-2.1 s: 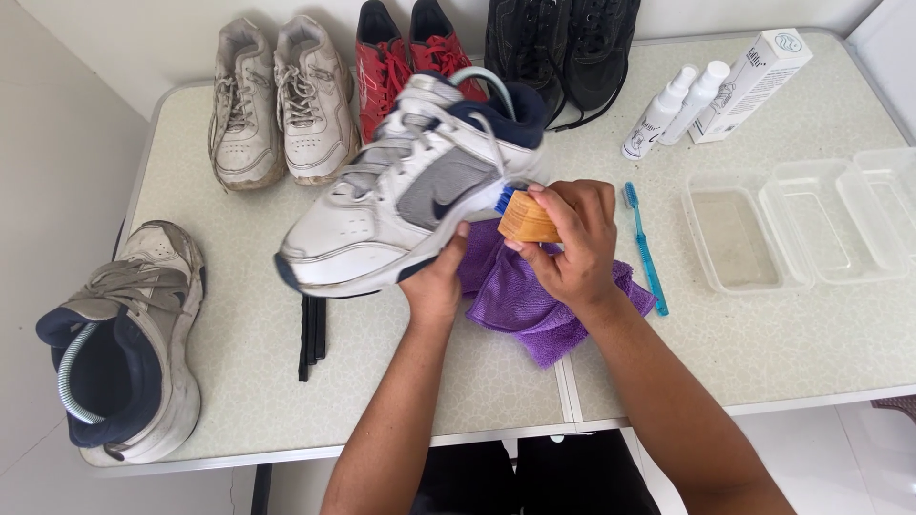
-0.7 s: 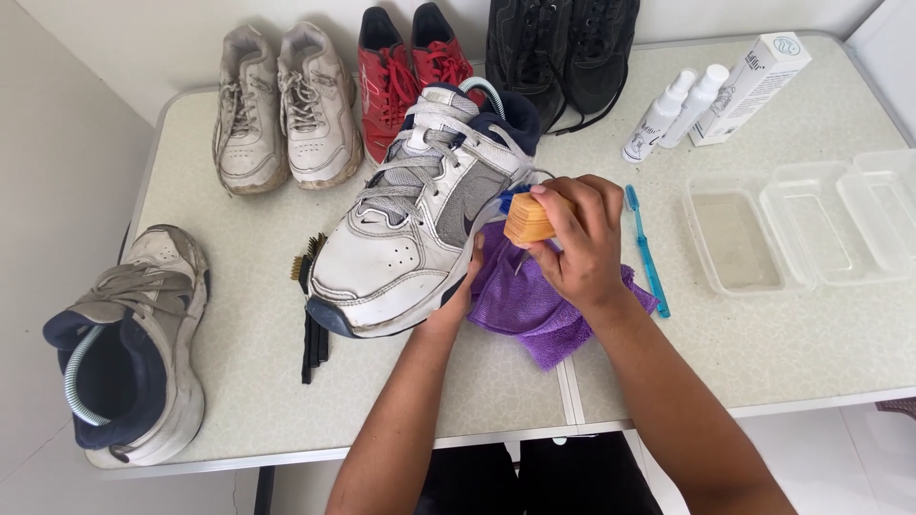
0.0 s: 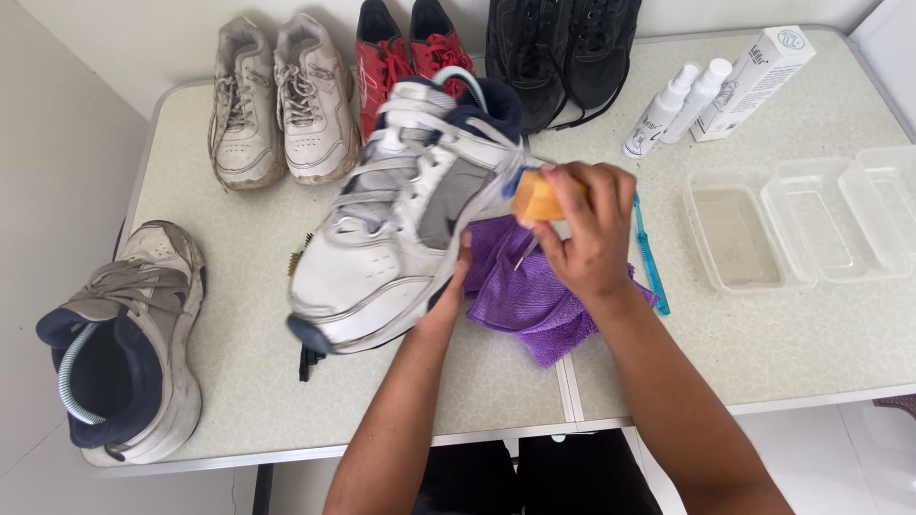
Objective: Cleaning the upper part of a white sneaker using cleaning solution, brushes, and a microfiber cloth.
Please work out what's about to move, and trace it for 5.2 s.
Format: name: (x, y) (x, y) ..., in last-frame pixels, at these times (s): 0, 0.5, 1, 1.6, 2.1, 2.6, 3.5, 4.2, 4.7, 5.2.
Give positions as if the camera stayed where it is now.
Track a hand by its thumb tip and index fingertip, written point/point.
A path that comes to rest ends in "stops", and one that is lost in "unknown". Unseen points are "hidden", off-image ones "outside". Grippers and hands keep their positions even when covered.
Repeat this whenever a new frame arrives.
white and navy Nike sneaker: (408, 212) (383, 203) (438, 202) (446, 194) (389, 207) (398, 214) (372, 202) (370, 199) (371, 201) (349, 207)
wooden brush with blue bristles: (538, 195) (593, 189) (527, 232) (550, 250) (527, 210) (531, 221) (548, 218) (523, 257) (535, 245) (569, 202)
left hand: (456, 255)/(443, 239) (438, 240)/(439, 218) (448, 245)/(440, 232) (449, 252)/(438, 244) (455, 251)/(444, 246) (453, 254)/(435, 239) (361, 227)/(374, 185) (351, 218)/(370, 177) (370, 219)/(365, 186) (350, 228)/(345, 185)
right hand: (526, 223)/(546, 167) (627, 202)/(615, 155) (524, 262)/(538, 196) (555, 290)/(559, 214) (522, 241)/(531, 179) (524, 253)/(545, 186) (544, 248)/(566, 176) (523, 292)/(538, 220) (527, 278)/(552, 208) (553, 226)/(586, 167)

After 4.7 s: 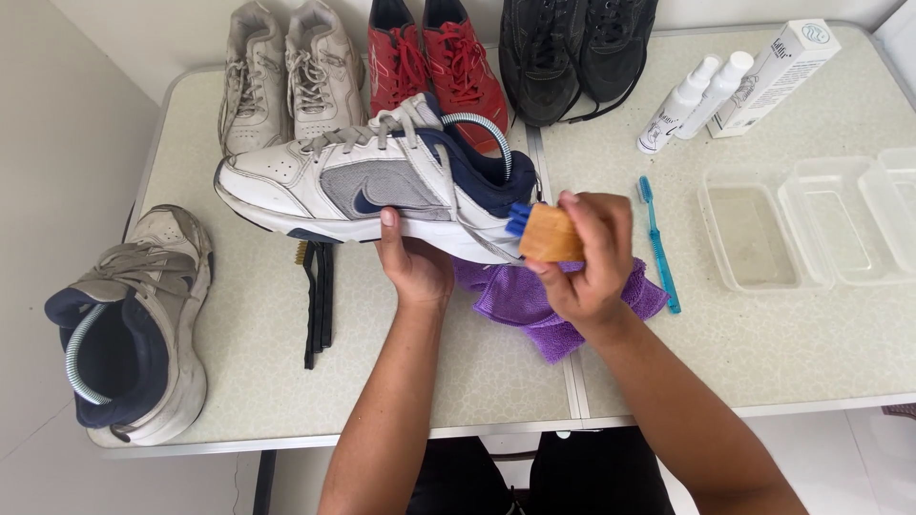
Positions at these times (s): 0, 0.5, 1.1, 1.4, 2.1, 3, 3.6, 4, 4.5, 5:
white and navy Nike sneaker: (381, 186) (359, 191) (386, 190) (425, 186) (472, 196) (465, 197) (453, 194) (479, 197) (489, 197) (501, 181)
wooden brush with blue bristles: (547, 232) (583, 189) (566, 210) (521, 239) (571, 219) (593, 204) (593, 194) (581, 190) (581, 192) (588, 189)
left hand: (380, 203)/(375, 170) (360, 212)/(355, 169) (397, 210)/(374, 186) (447, 225)/(404, 194) (480, 236)/(442, 170) (461, 238)/(432, 192) (411, 199)/(466, 171) (445, 205)/(482, 184) (446, 207)/(436, 172) (527, 249)/(451, 148)
right hand: (538, 265)/(566, 195) (566, 213)/(601, 154) (549, 237)/(587, 169) (519, 261)/(540, 201) (557, 251)/(586, 178) (570, 231)/(614, 167) (619, 198)/(595, 159) (564, 230)/(576, 159) (547, 245)/(564, 171) (539, 243)/(580, 163)

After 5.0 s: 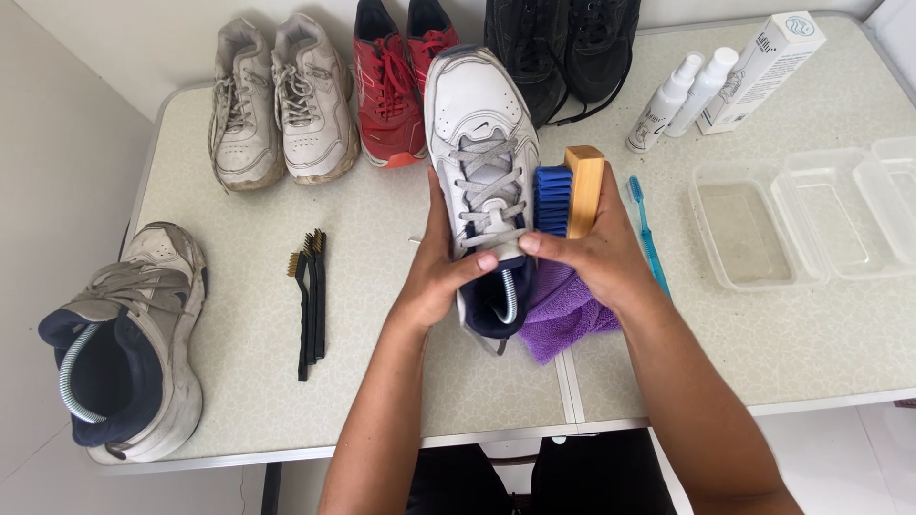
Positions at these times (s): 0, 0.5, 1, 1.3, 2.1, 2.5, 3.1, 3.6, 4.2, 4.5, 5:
white and navy Nike sneaker: (482, 189) (470, 186) (468, 187) (468, 188) (460, 209) (462, 211) (463, 209) (423, 187) stops
wooden brush with blue bristles: (571, 193) (557, 196) (554, 199) (553, 197) (565, 207) (509, 235) (544, 190) (568, 186) (564, 198) (568, 199) (556, 196)
purple microfiber cloth: (563, 296) (563, 296) (563, 296) (563, 296) (563, 296) (563, 296) (563, 296) (563, 296) (563, 296) (563, 296) (540, 288)
left hand: (508, 257)/(433, 157) (488, 254)/(419, 157) (495, 253)/(416, 165) (503, 250)/(419, 165) (418, 189)/(459, 193) (419, 202)/(449, 203) (410, 214)/(448, 210) (347, 202)/(397, 184) (354, 197)/(402, 183) stops
right hand: (523, 250)/(563, 167) (522, 251)/(550, 176) (514, 261)/(544, 176) (512, 253)/(548, 176) (567, 174)/(559, 179) (502, 246)/(519, 198) (545, 203)/(557, 151) (578, 202)/(583, 156) (580, 191)/(579, 176) (589, 198)/(584, 186) (534, 257)/(537, 246)

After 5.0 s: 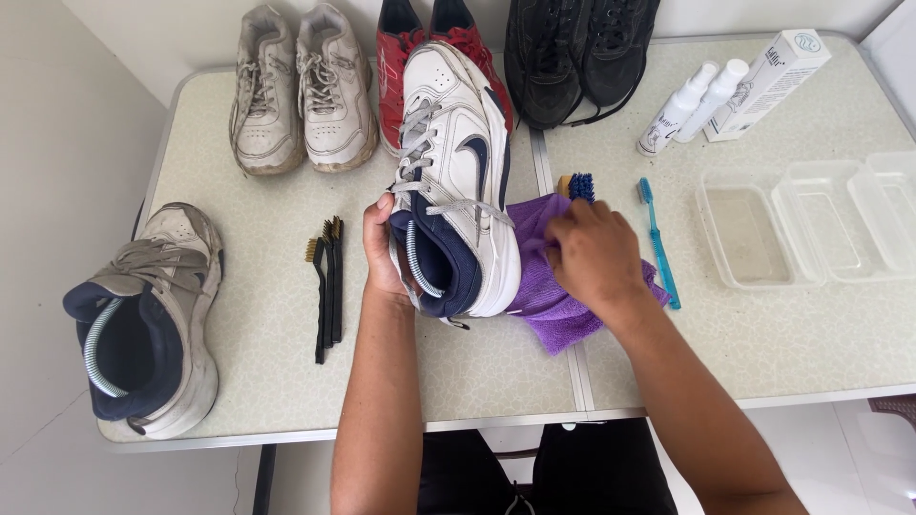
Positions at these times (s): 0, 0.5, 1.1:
white and navy Nike sneaker: (454, 180) (456, 180) (507, 200)
purple microfiber cloth: (563, 279) (556, 281) (571, 311)
left hand: (387, 191)/(432, 178) (389, 189)/(439, 178) (453, 242)/(472, 173)
right hand: (549, 251)/(553, 241) (581, 241)/(579, 242) (517, 269)/(562, 187)

